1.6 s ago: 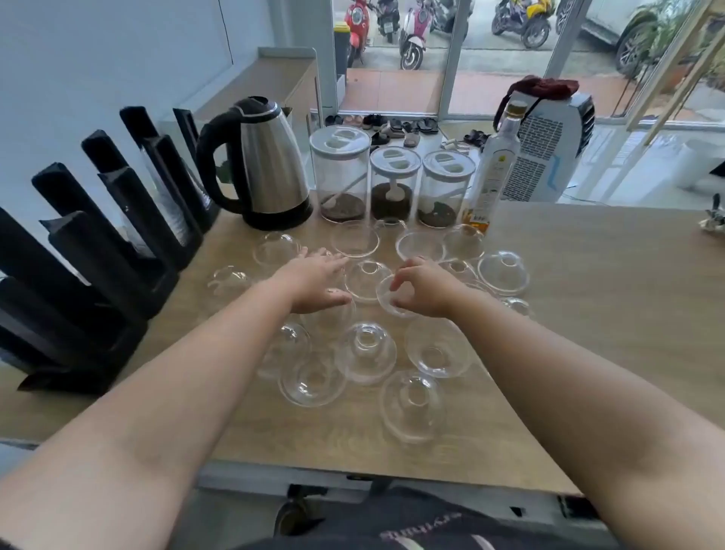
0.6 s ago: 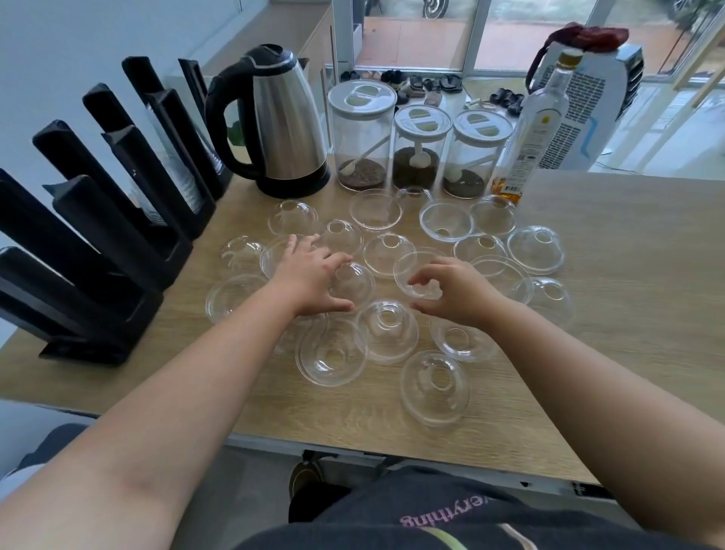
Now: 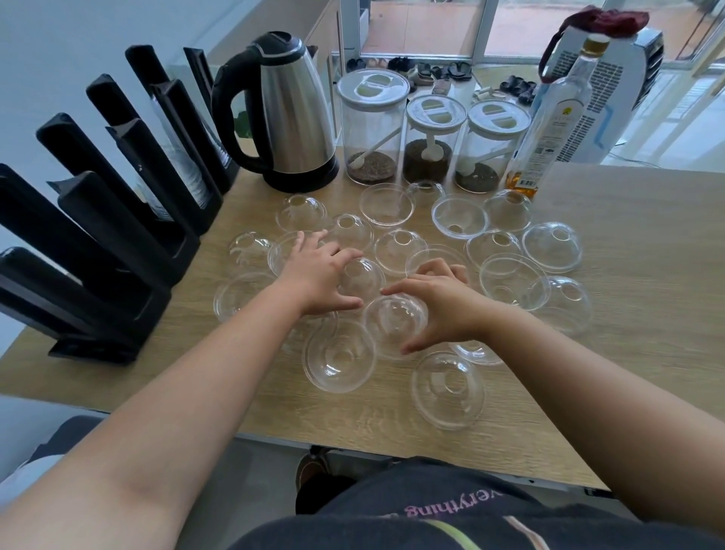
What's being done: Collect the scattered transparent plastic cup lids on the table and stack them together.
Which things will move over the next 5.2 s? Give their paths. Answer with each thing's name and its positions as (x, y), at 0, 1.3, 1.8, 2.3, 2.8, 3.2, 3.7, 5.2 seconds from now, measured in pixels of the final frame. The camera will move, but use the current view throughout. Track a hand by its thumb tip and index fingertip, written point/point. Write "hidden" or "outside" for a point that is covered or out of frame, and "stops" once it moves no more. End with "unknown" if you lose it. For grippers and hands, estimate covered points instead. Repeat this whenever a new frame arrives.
clear plastic dome lid: (360, 281) (385, 249) (378, 262) (357, 286) (356, 287) (356, 287) (356, 287) hidden
clear plastic dome lid: (395, 327) (395, 327) (395, 327) (395, 327) (395, 327) (398, 337) (400, 296) hidden
clear plastic dome lid: (304, 330) (304, 330) (304, 330) (304, 330) (304, 330) (301, 324) (301, 311) (370, 293)
left hand: (366, 300)/(361, 248) (375, 291)/(346, 204) (373, 299)/(336, 213) (339, 312)/(324, 241) (305, 330)/(303, 288) (309, 333)/(310, 287) (307, 329)/(301, 275) (376, 313)/(369, 261)
right hand: (400, 352)/(379, 288) (383, 272)/(383, 213) (371, 284)/(371, 226) (353, 305)/(348, 251) (379, 327)/(371, 273) (386, 370)/(375, 308) (391, 329)/(384, 265) (430, 309)/(406, 240)

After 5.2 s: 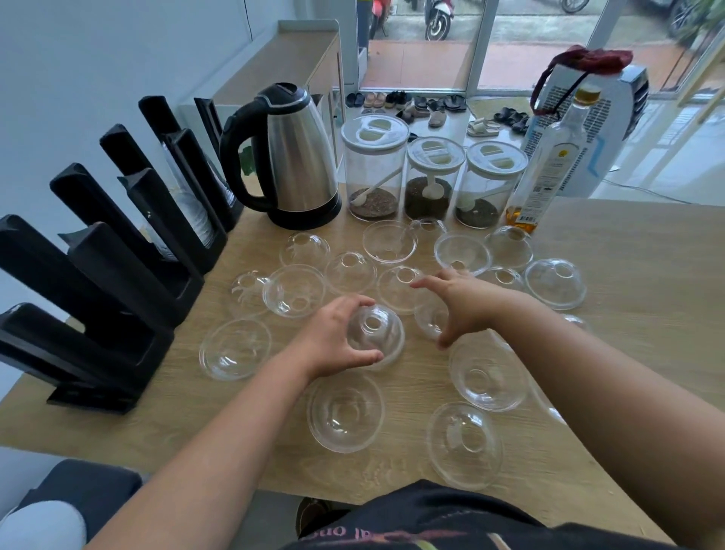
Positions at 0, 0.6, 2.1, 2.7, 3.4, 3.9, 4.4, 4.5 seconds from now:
clear plastic dome lid: (439, 316) (416, 278) (401, 347) hidden hidden hidden hidden hidden
clear plastic dome lid: (346, 412) (346, 412) (352, 344) (404, 345) (406, 345) hidden hidden hidden
clear plastic dome lid: (489, 373) (489, 373) (489, 373) (490, 373) (490, 306) (405, 337) stops
left hand: (381, 355)/(373, 301) (375, 378)/(360, 305) (365, 389)/(347, 290) (374, 357)/(409, 303) (417, 377)/(422, 287) (326, 334)/(324, 292) (302, 311)/(305, 303) (303, 298)/(307, 289)
right hand: (436, 349)/(409, 278) (409, 300)/(414, 243) (434, 390)/(425, 297) (486, 413)/(442, 338) (490, 341)/(496, 277) (391, 366)/(426, 311) (394, 381)/(411, 309) (396, 380)/(412, 309)

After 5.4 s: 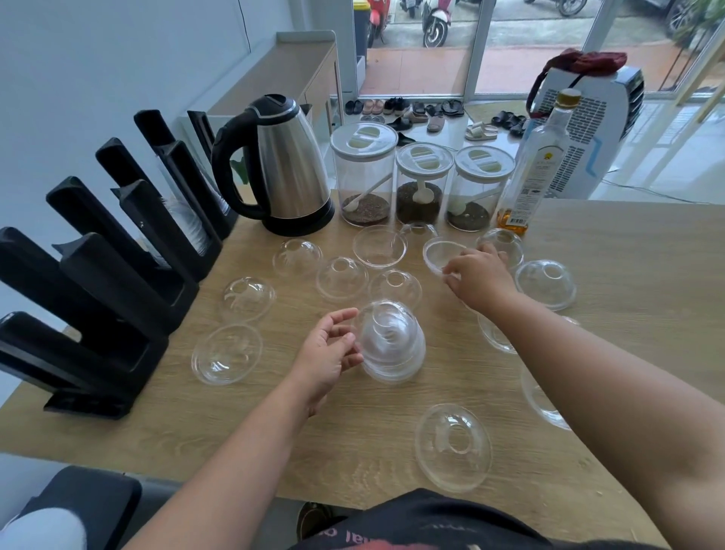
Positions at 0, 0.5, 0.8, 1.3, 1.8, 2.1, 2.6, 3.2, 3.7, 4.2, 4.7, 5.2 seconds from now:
clear plastic dome lid: (446, 257) (409, 293) (396, 326) (394, 335) (393, 336) (393, 336) (393, 336) hidden hidden hidden hidden hidden
clear plastic dome lid: (227, 354) (227, 354) (227, 354) (227, 354) (227, 354) (227, 354) (240, 339) (296, 290) (382, 324) (396, 333) (403, 334) hidden
clear plastic dome lid: (504, 329) (504, 329) (504, 329) (504, 329) (504, 329) (509, 327) (490, 309) (392, 314) (389, 342) hidden hidden hidden
clear plastic dome lid: (453, 447) (453, 447) (453, 447) (453, 447) (453, 447) (453, 447) (453, 447) (453, 447) (453, 447) (453, 447) (462, 403) (398, 327)
left hand: (353, 336)/(359, 314) (358, 340)/(367, 317) (356, 332)/(364, 308) (382, 346)/(370, 313) (311, 334)/(303, 306) (256, 365)/(214, 315) (272, 349)/(214, 310) (290, 307)/(300, 286) (398, 364)/(358, 308) (416, 369)/(375, 298) (423, 354)/(400, 292) (349, 355)/(316, 280)
right hand: (445, 273)/(444, 271) (445, 291)/(430, 277) (426, 315)/(418, 307) (423, 323)/(418, 321) (475, 307)/(480, 294) (477, 347)/(495, 288) (466, 338)/(467, 262) (375, 331)/(418, 287) (382, 364)/(419, 322) (445, 458)/(434, 364) (458, 444)/(444, 362) (394, 352)/(387, 294)

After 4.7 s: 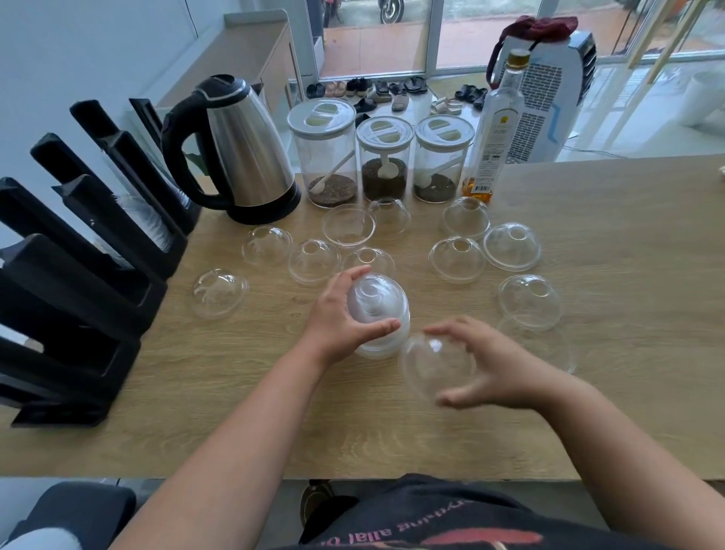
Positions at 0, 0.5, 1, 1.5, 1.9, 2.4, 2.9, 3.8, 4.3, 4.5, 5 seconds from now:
clear plastic dome lid: (438, 365) (371, 300) (368, 301) (370, 302) hidden hidden hidden hidden hidden hidden hidden
clear plastic dome lid: (219, 293) (219, 293) (221, 292) (330, 263) (377, 301) (374, 301) hidden hidden hidden hidden hidden
clear plastic dome lid: (368, 265) (368, 265) (368, 265) (368, 265) (382, 263) (390, 210) (371, 299) (378, 304) (378, 304) (378, 304) hidden
clear plastic dome lid: (314, 262) (314, 262) (314, 262) (314, 262) (314, 262) (314, 262) (314, 262) (309, 284) (298, 277) (307, 257) (377, 296)
clear plastic dome lid: (348, 226) (348, 226) (348, 226) (348, 226) (348, 226) (348, 226) (348, 226) (348, 227) (344, 207) (369, 198) (397, 229)
left hand: (398, 324)/(371, 267) (324, 332)/(285, 263) (248, 294)/(201, 265) (353, 290)/(322, 233) (394, 327)/(382, 264) (377, 305)/(339, 235) (311, 268)/(298, 240) (321, 300)/(307, 265) (316, 292)/(286, 256) (321, 276)/(297, 238) (390, 320)/(374, 264)
right hand: (437, 403)/(419, 328) (369, 324)/(357, 269) (364, 328)/(356, 266) (376, 269)/(369, 254) (381, 283)/(385, 266) (392, 241)/(415, 225) (369, 327)/(359, 263) (355, 252)/(314, 221) (334, 231)/(348, 184) (357, 203)/(366, 162) (400, 249)/(414, 208)

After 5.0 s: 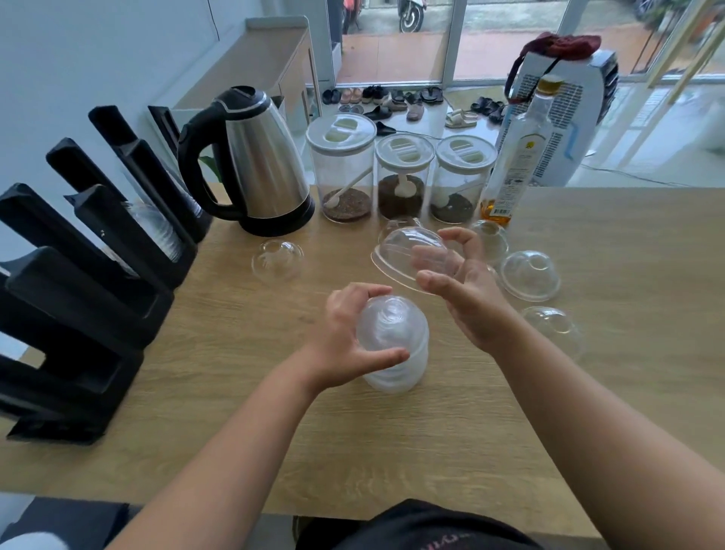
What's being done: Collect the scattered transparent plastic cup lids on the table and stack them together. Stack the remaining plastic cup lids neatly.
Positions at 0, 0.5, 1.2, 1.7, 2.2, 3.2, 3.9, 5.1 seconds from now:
clear plastic dome lid: (417, 259) (390, 319) (389, 328) (389, 328) (389, 328) hidden hidden hidden
clear plastic dome lid: (278, 261) (278, 261) (278, 260) (285, 278) (380, 277) hidden hidden hidden
clear plastic dome lid: (402, 234) (402, 234) (402, 234) (408, 248) (418, 222) (387, 320) (399, 326) (394, 332)
left hand: (405, 354)/(390, 292) (398, 375)/(357, 283) (281, 272)/(267, 249) (300, 288)/(282, 278) (388, 300)/(380, 242) (397, 388)/(354, 282) (365, 303)/(380, 293) (421, 246)/(428, 232)
right hand: (421, 284)/(436, 238) (389, 348)/(414, 292) (408, 242)/(416, 218) (397, 256)/(408, 240) (409, 230)/(445, 184) (384, 352)/(394, 260) (431, 309)/(397, 309) (475, 387)/(465, 328)

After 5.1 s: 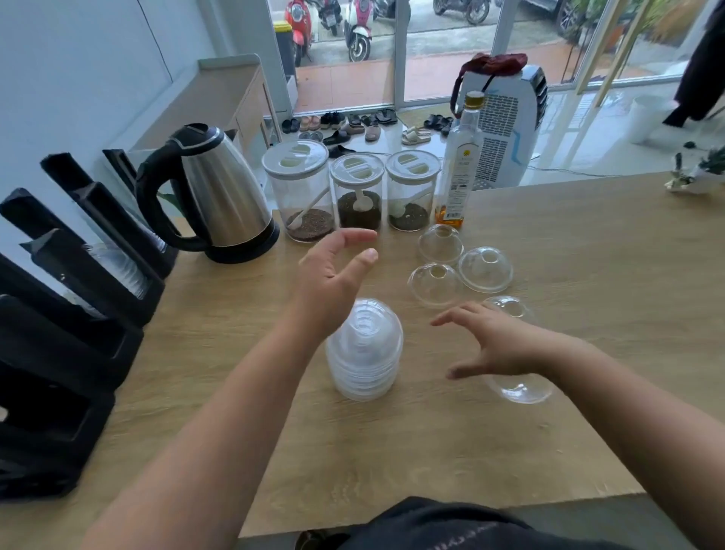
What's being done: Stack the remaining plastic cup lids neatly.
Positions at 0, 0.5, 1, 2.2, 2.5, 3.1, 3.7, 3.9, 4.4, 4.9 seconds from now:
clear plastic dome lid: (435, 285) (438, 285) (434, 293) (365, 330) hidden hidden hidden hidden hidden hidden
clear plastic dome lid: (519, 373) (525, 375) (539, 326) (404, 283) (368, 321) stops
clear plastic dome lid: (485, 270) (485, 270) (485, 270) (485, 270) (485, 270) (485, 270) (487, 270) (486, 273) (472, 296) (429, 235)
clear plastic dome lid: (506, 318) (506, 318) (506, 318) (506, 318) (506, 318) (506, 318) (529, 331) (544, 331) (541, 308) (513, 262)
left hand: (374, 250)/(379, 237) (459, 289)/(456, 255) (443, 312)/(453, 269) (390, 358)/(358, 291) (391, 372)/(334, 278) (431, 250)/(417, 210) (487, 288)/(493, 253) (495, 292)/(488, 257) (487, 307)/(472, 291) (446, 236)/(431, 233)
right hand: (443, 377)/(429, 323) (536, 414)/(480, 349) (536, 351)/(565, 320) (405, 314)/(429, 261) (364, 350)/(378, 284) (435, 304)/(454, 259) (502, 341)/(528, 305) (517, 343)/(552, 301) (513, 320)/(561, 275) (484, 281)/(539, 218)

